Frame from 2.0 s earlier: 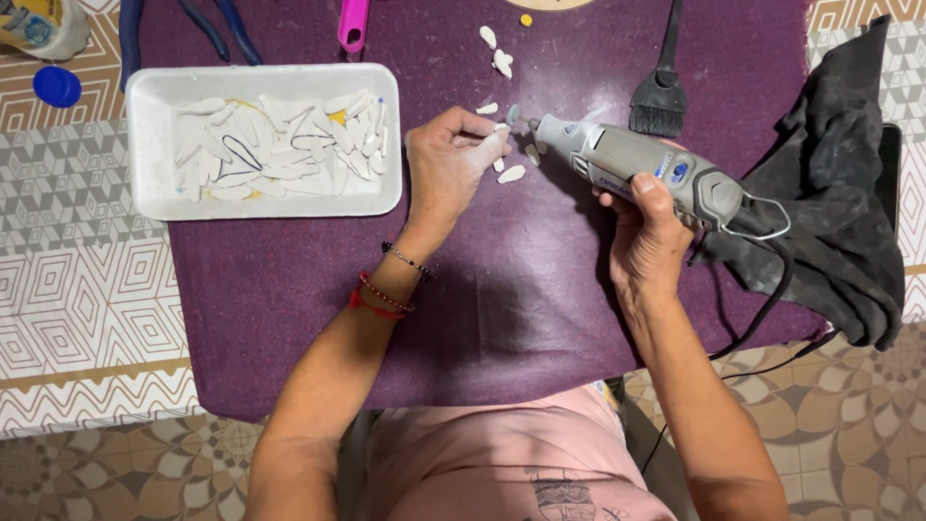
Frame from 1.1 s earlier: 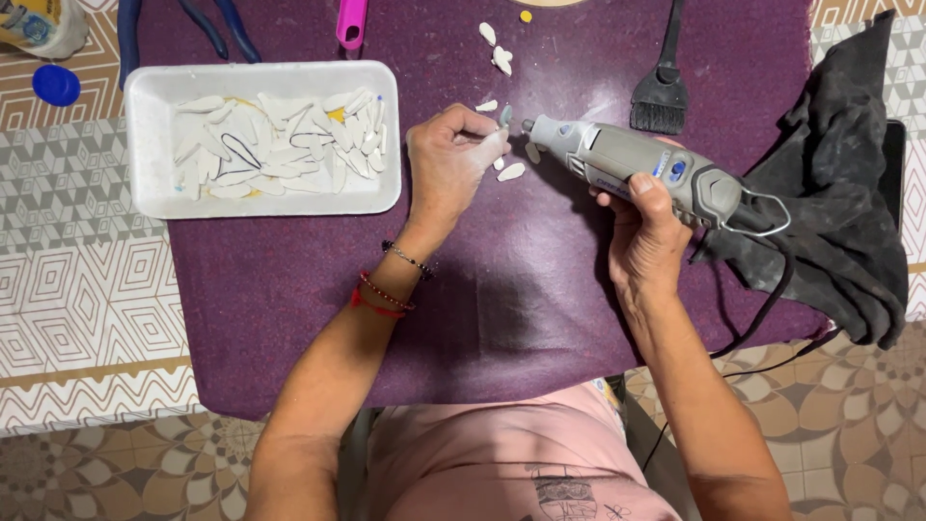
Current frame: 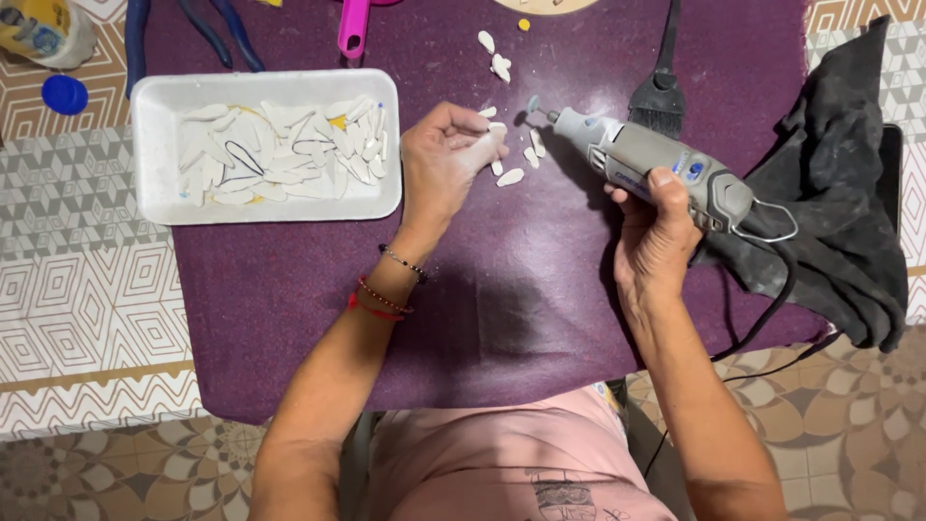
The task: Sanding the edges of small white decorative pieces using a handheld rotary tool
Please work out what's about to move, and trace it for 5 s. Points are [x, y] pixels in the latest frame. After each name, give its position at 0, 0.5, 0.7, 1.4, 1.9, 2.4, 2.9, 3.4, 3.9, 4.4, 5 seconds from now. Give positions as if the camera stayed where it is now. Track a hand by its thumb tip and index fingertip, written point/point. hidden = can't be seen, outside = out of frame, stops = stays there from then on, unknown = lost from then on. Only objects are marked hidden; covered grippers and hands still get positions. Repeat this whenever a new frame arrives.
gray Dremel rotary tool: [655, 162] [641, 165] [638, 165] [637, 167] [637, 166] [638, 165] [637, 166] [636, 167] [635, 166] [632, 167] [653, 154]
left hand: [499, 135]/[489, 122] [494, 132]/[486, 114] [496, 133]/[487, 115] [496, 129]/[467, 105] [497, 137]/[466, 103] [498, 136]/[462, 101] [496, 142]/[462, 101] [495, 142]/[463, 100] [493, 143]/[463, 100] [495, 141]/[461, 100] [501, 147]/[496, 118]
right hand: [657, 165]/[653, 172] [647, 169]/[645, 170] [641, 171]/[642, 171] [640, 178]/[636, 171] [638, 178]/[638, 168] [641, 177]/[639, 170] [638, 178]/[634, 172] [636, 179]/[640, 170] [635, 180]/[642, 166] [633, 179]/[635, 167] [687, 154]/[669, 154]

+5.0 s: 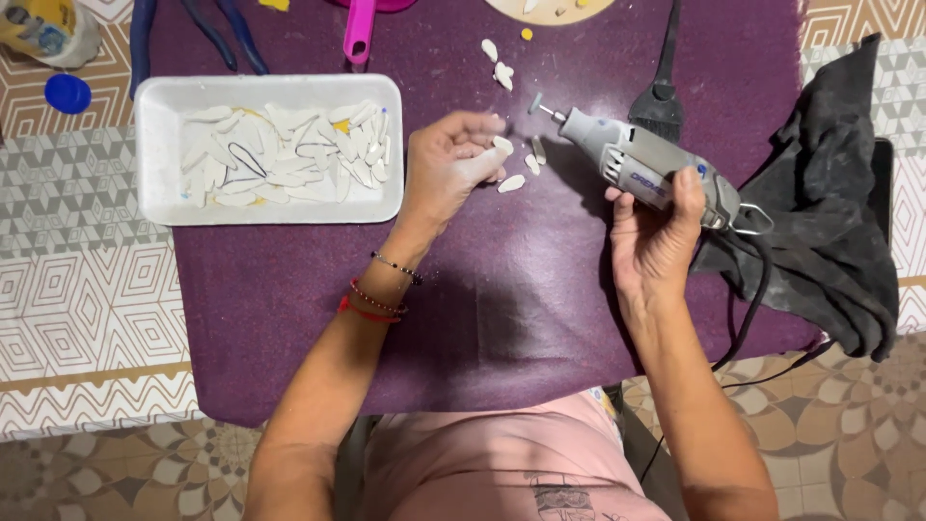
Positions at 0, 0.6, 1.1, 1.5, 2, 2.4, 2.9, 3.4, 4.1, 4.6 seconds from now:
small white petal piece: [502, 145] [522, 154] [513, 150] [511, 150] [509, 147] [506, 145] stops
left hand: [503, 154]/[499, 125] [523, 160]/[518, 125] [513, 152]/[475, 128] [511, 151]/[470, 126] [508, 147]/[466, 124] [505, 145]/[461, 125] [506, 143]/[461, 124] [501, 139]/[497, 127] stops
right hand: [686, 163]/[669, 163] [700, 164]/[678, 162] [661, 168]/[651, 170] [662, 169]/[651, 170] [660, 171]/[650, 171] [661, 170]/[651, 173] [662, 171]/[652, 173] [668, 167]/[660, 168] [650, 173]/[646, 175] [649, 171]/[646, 173]

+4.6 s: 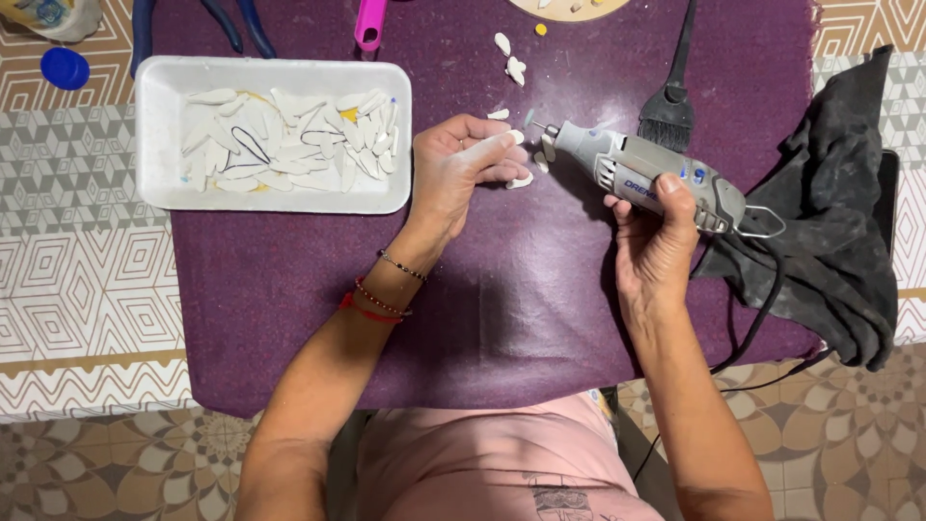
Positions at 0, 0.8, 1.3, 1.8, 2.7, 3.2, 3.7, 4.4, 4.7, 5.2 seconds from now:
gray Dremel rotary tool: [650, 171] [650, 175] [655, 174] [658, 172] [678, 167] [676, 163] [678, 163] [677, 162] [675, 167] [654, 175]
small white petal piece: [502, 43] [502, 43] [502, 43] [502, 43] [502, 43] [502, 43] [502, 43] [504, 49] [522, 101] [523, 143]
left hand: [513, 139]/[509, 129] [516, 143]/[514, 132] [515, 143]/[513, 132] [506, 133]/[502, 123] [458, 137]/[475, 122] [455, 101]/[498, 50] [456, 127]/[482, 119] [485, 46]/[495, 48] [523, 103]/[512, 83] [523, 148]/[493, 110]
right hand: [661, 174]/[656, 176] [659, 178]/[654, 178] [670, 179]/[661, 178] [675, 175]/[667, 178] [711, 164]/[696, 168] [706, 170]/[698, 157] [704, 169]/[695, 155] [702, 167]/[692, 154] [702, 163]/[690, 171] [665, 180]/[666, 176]

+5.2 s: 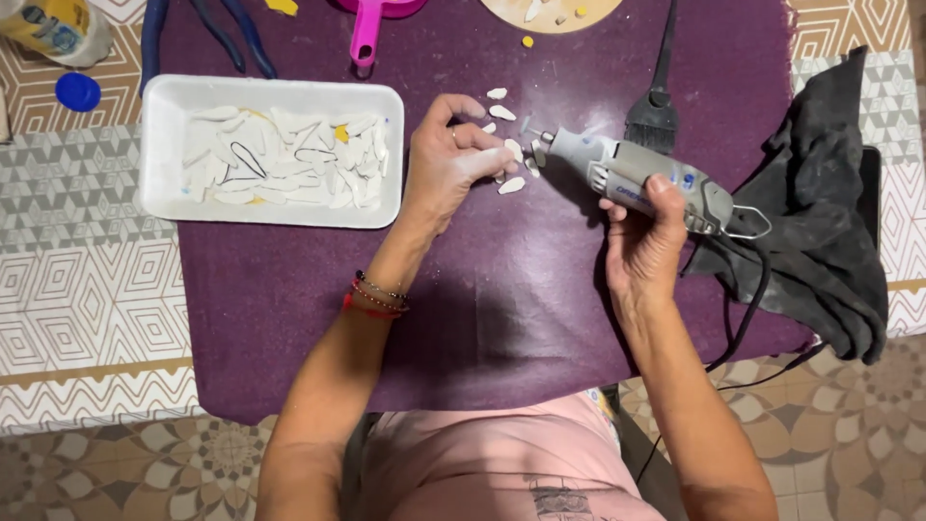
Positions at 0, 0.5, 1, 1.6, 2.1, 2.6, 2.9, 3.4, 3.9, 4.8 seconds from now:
left hand: [514, 153]/[484, 118] [513, 154]/[486, 121] [508, 152]/[479, 120] [506, 148]/[475, 120] [505, 145]/[473, 121] [501, 139]/[501, 123] [504, 144]/[501, 126] [499, 141]/[495, 126] stops
right hand: [653, 181]/[654, 177] [642, 183]/[638, 174] [641, 184]/[638, 180] [640, 184]/[634, 177] [639, 185]/[631, 179] [645, 177]/[645, 180] [636, 178]/[633, 181] stops

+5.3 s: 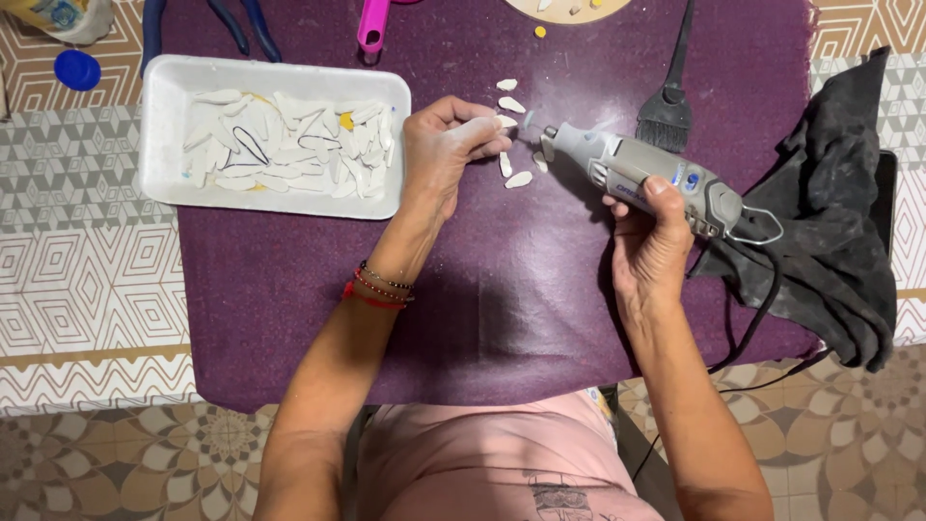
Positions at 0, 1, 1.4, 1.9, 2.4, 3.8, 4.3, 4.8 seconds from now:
small white petal piece: [506, 123] [506, 127] [508, 130] [512, 128] [517, 129] [519, 138] stops
left hand: [502, 122]/[497, 112] [498, 129]/[497, 117] [499, 131]/[498, 119] [507, 132]/[511, 111] [521, 142]/[524, 124] [524, 141]/[516, 131] [519, 140]/[516, 122] [516, 148]/[492, 119]
right hand: [647, 177]/[646, 180] [643, 177]/[641, 178] [643, 178]/[640, 180] [669, 173]/[665, 171] [670, 174]/[665, 172] [649, 173]/[648, 174] [655, 172]/[656, 172] [644, 177]/[641, 181]

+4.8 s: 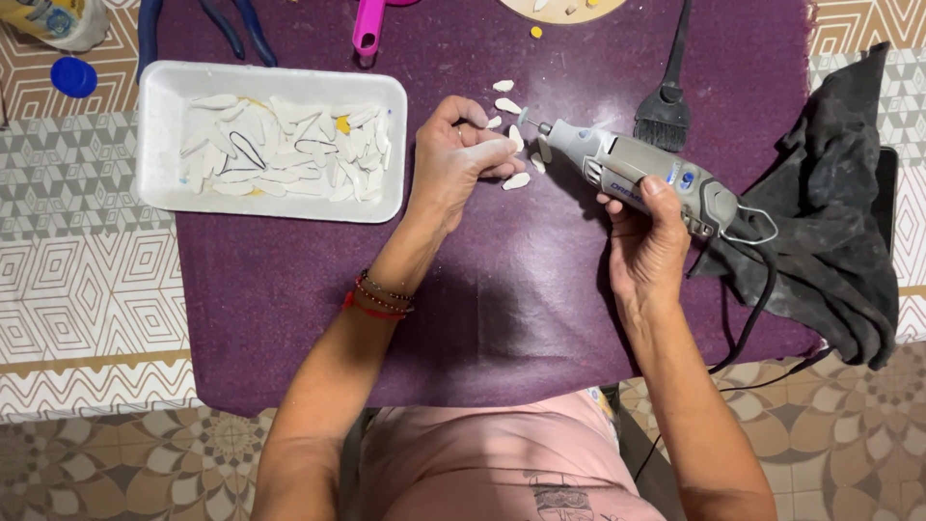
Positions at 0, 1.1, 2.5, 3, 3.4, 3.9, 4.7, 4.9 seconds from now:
small white petal piece: [515, 137] [510, 134] [514, 139] [511, 136] [510, 135] [508, 133] [500, 125] [511, 136]
left hand: [513, 149]/[489, 121] [512, 139]/[468, 121] [511, 138]/[509, 121] [506, 137]/[504, 121] [503, 135]/[501, 119] [504, 134]/[500, 117] [494, 131]/[493, 115] [510, 139]/[511, 122]

